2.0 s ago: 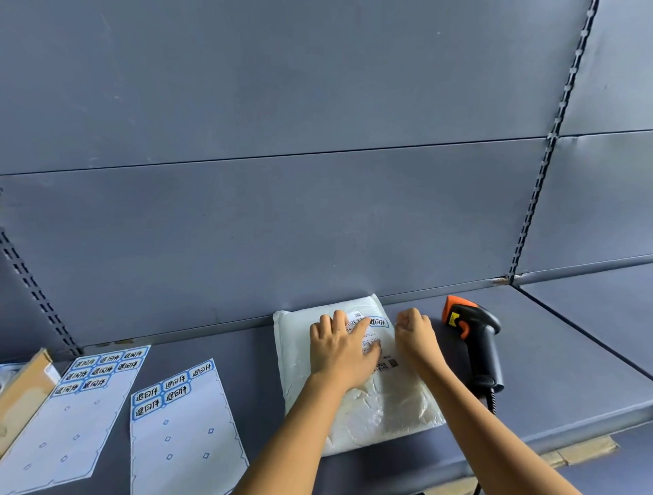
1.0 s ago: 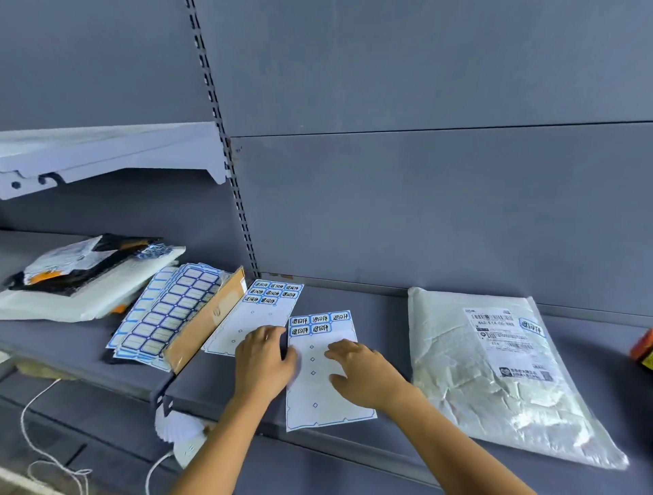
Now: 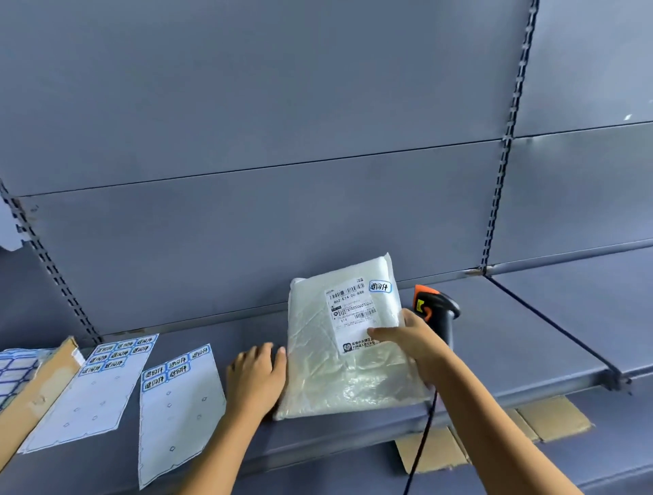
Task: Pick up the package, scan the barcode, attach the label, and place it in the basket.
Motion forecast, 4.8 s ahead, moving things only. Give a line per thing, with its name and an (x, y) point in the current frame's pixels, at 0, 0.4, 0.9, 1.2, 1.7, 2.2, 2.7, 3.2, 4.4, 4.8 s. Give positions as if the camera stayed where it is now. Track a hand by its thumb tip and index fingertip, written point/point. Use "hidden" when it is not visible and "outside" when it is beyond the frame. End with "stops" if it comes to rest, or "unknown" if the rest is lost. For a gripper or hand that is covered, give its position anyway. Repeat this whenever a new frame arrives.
white padded mailer: (349, 342) (498, 365) outside outside hidden hidden hidden outside outside outside
left hand: (278, 348)/(273, 345) (367, 366)/(358, 361) (484, 464)/(487, 463) outside unknown
right hand: (363, 337)/(368, 324) (535, 373)/(536, 348) outside outside unknown

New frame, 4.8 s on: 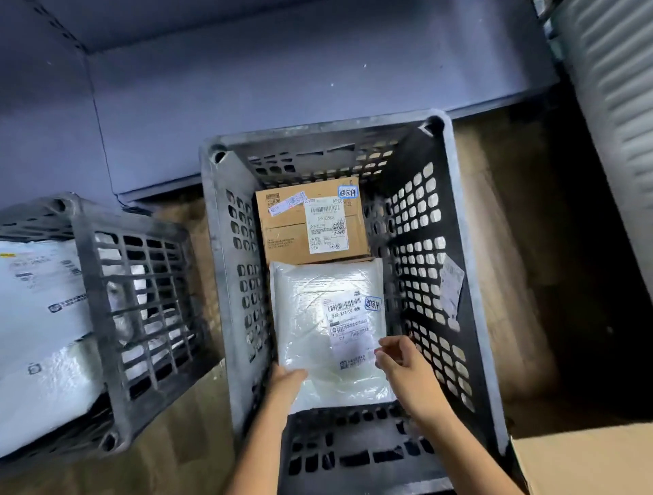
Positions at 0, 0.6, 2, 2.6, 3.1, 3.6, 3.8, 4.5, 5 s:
white padded mailer: (331, 334) (316, 335) (316, 335) (316, 335) (316, 335) hidden hidden hidden hidden
pale blue-grey plastic mailer: (31, 306) (31, 306) (31, 306) outside hidden hidden hidden hidden hidden
left hand: (308, 374)/(293, 366) (286, 385)/(276, 358) outside outside unknown
right hand: (377, 351)/(375, 346) (332, 395)/(329, 388) outside outside unknown

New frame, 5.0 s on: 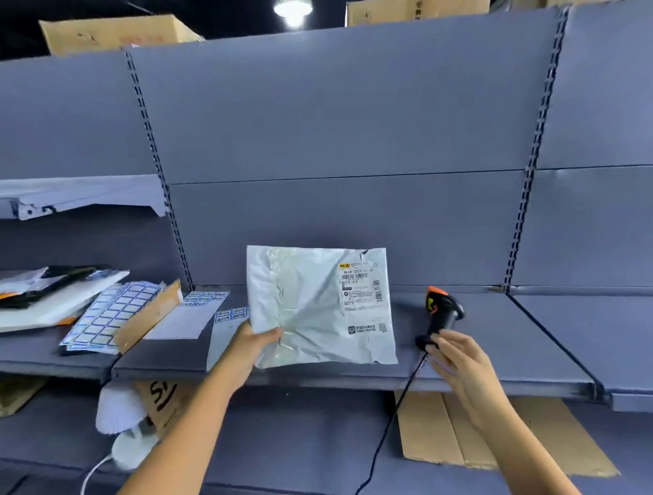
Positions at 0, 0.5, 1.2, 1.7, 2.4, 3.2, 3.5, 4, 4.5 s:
pale blue-grey plastic mailer: (320, 305) (333, 281) (335, 277) (337, 277) (335, 302) stops
black and orange barcode scanner: (441, 315) (438, 316) (385, 281) (402, 281) (435, 307) stops
label sheet with a few blue stickers: (227, 337) (227, 337) (227, 337) (227, 337) (242, 340) (256, 351) stops
left hand: (281, 332)/(283, 320) (309, 303)/(311, 296) (318, 297)/(319, 293) (318, 298)/(318, 295) (262, 305)/(262, 300) (268, 318)/(267, 318) (268, 323)/(265, 312) (266, 319)/(266, 322) (261, 317)/(261, 321)
right hand: (435, 336)/(435, 333) (420, 321)/(434, 330) (376, 305)/(382, 289) (391, 293)/(399, 288) (420, 303)/(447, 293) (275, 331)/(274, 333) (275, 318)/(274, 309) (277, 320)/(274, 311) (277, 324)/(275, 323)

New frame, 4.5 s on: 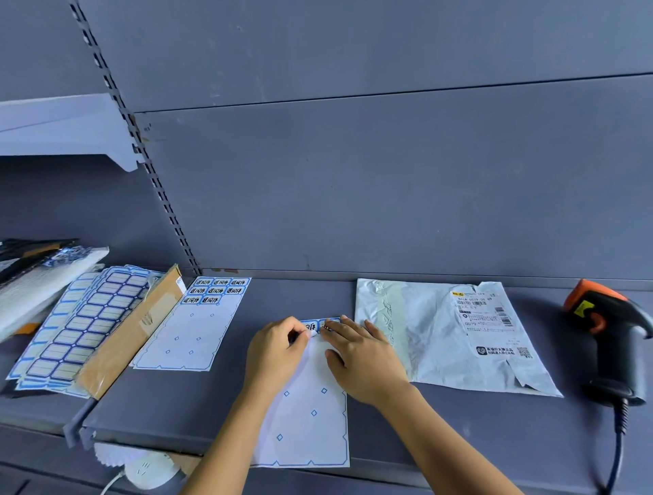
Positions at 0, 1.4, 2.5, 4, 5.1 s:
pale blue-grey plastic mailer: (449, 336) (449, 336) (449, 336) (449, 336) (440, 325)
label sheet with a few blue stickers: (304, 393) (313, 396) (312, 368) stops
small blue-bordered sticker: (304, 334) (367, 328) (552, 330) (570, 349) (563, 348)
left hand: (303, 330)/(303, 336) (331, 333)/(334, 336) (488, 344)/(489, 322) (480, 361)/(513, 356) (500, 365)/(491, 343)
right hand: (331, 349)/(323, 336) (341, 328)/(342, 344) (537, 331)/(533, 344) (535, 363)/(550, 376) (495, 320)/(504, 317)

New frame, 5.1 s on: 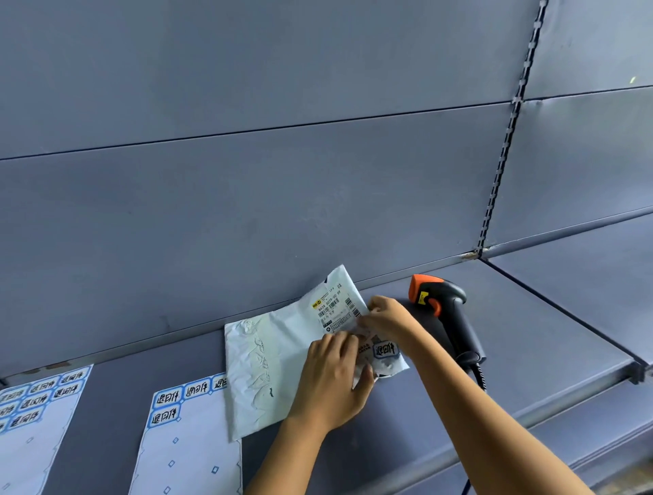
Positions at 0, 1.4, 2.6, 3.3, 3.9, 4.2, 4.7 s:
pale blue-grey plastic mailer: (306, 352) hidden hidden outside outside outside outside
small blue-bordered sticker: (385, 349) hidden hidden outside outside outside outside
left hand: (369, 365)/(360, 347) outside outside outside outside outside outside

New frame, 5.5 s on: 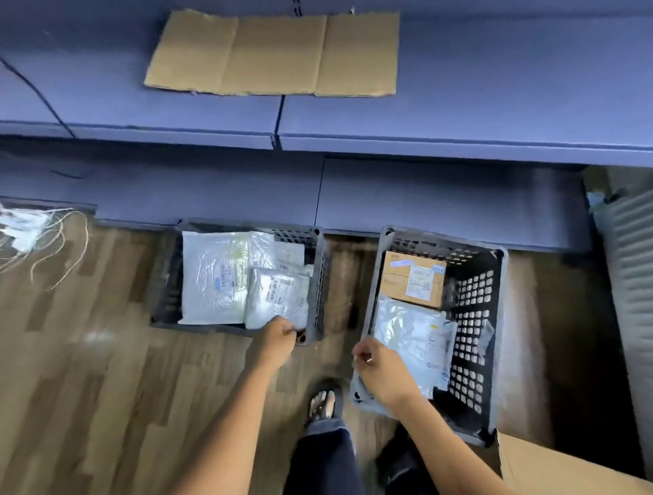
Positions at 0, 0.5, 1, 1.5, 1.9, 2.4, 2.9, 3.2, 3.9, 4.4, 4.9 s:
white mailer with yellowish tape: (225, 277) (225, 277) (235, 286) (209, 266) (103, 205) outside outside outside outside outside outside
left hand: (288, 331)/(293, 328) (208, 293)/(202, 289) (208, 292)/(188, 292) (155, 273)/(157, 269) outside unknown
right hand: (358, 358)/(354, 354) (253, 309)/(249, 312) (225, 309)/(225, 310) (195, 286)/(197, 285) (55, 179)/(106, 130) outside unknown

